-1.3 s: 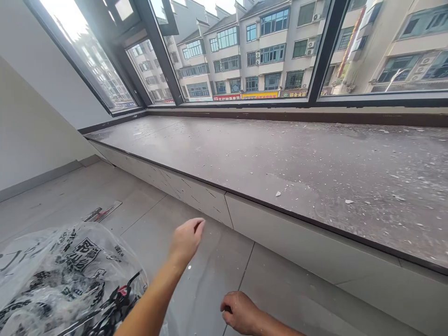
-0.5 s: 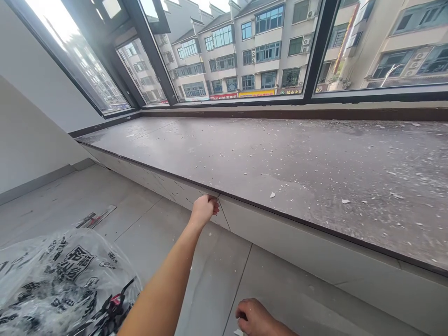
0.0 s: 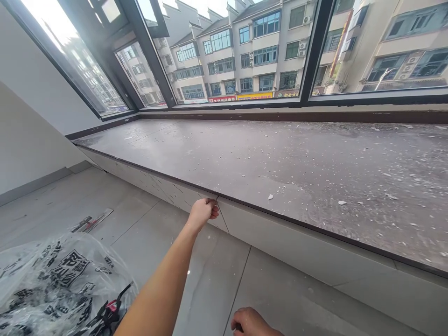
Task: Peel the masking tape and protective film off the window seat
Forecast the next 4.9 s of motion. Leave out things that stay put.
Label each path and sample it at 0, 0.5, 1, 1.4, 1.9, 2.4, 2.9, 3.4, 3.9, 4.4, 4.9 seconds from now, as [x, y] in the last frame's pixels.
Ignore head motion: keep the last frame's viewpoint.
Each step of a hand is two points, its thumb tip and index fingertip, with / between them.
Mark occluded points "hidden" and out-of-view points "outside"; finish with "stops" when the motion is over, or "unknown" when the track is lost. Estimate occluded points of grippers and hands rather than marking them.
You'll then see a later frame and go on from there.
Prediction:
left hand: [216, 204]/[218, 205] [212, 205]/[214, 208] [214, 203]/[216, 204] [216, 202]/[216, 204] [217, 203]/[218, 205] [214, 205]/[215, 207] [214, 204]/[217, 207] [209, 207]/[211, 210] [208, 205]/[207, 206] [209, 207]/[207, 213] [201, 214]/[197, 221]
right hand: [237, 335]/[229, 331] [236, 334]/[228, 331] outside outside outside outside outside [219, 224]/[215, 224] [209, 207]/[210, 208] [208, 213]/[207, 215] [217, 213]/[217, 220]

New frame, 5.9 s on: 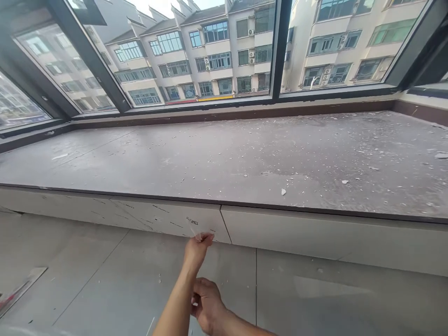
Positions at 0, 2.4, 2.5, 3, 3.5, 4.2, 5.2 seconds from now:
clear printed protective film: [175, 219] [190, 223] [190, 223] [194, 226] [193, 228] [193, 232] [182, 222]
left hand: [215, 233]/[213, 234] [212, 233]/[212, 242] [212, 234]/[212, 242] [223, 233]/[223, 242] [219, 238]/[218, 244] [200, 247]/[202, 253] [194, 235]/[192, 232]
right hand: [196, 275]/[197, 276] [224, 237]/[221, 239] [226, 234]/[224, 236] [220, 241]/[219, 243] [225, 239]/[227, 241] [201, 259]/[204, 259] [196, 250]/[196, 249]

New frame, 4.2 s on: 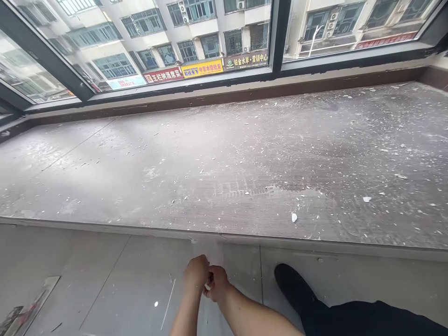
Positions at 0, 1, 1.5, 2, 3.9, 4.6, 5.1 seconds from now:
clear printed protective film: [196, 245] [182, 240] [179, 239] hidden hidden [128, 334] [129, 333]
white cabinet door: [169, 235] [169, 235] [168, 238] [163, 246] [151, 334] [166, 283] [155, 294]
left hand: [205, 262]/[208, 267] [197, 258]/[195, 250] [193, 257]/[196, 251] unknown
right hand: [208, 270]/[211, 270] [202, 263]/[201, 264] unknown

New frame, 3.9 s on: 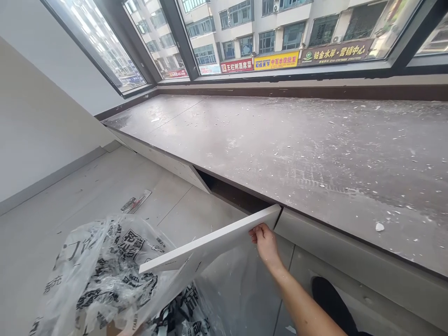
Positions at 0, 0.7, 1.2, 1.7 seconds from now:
white cabinet door: [218, 246] [225, 224] [223, 225] [218, 231]
right hand: [257, 227]/[253, 231] [209, 256]/[206, 252] [204, 200]/[207, 201] [203, 202]/[208, 204]

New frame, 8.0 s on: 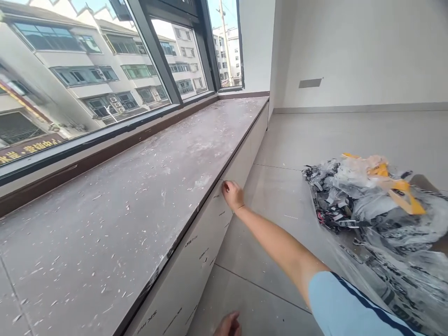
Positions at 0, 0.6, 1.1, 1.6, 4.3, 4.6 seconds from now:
clear protective film with black logos: [188, 266] [188, 261] [188, 261] [192, 251] stops
right hand: [226, 185]/[222, 184] [228, 188]/[225, 186] [228, 189]/[226, 189] [224, 197]/[224, 193] [233, 201]/[232, 205] [234, 210]/[231, 209]

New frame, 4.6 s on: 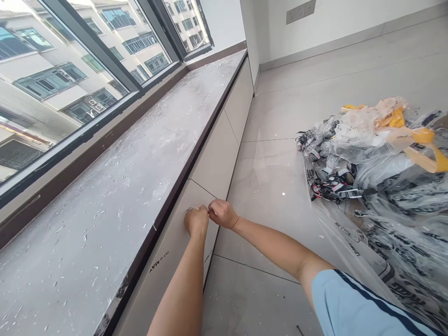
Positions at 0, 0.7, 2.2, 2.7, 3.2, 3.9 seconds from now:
left hand: [206, 205]/[207, 212] [207, 214]/[211, 220] [206, 215]/[209, 224] [206, 216]/[209, 225] unknown
right hand: [214, 209]/[210, 209] [220, 207]/[217, 210] [220, 216]/[217, 214] [228, 207]/[225, 207] [222, 216]/[218, 215] [223, 204]/[225, 207]

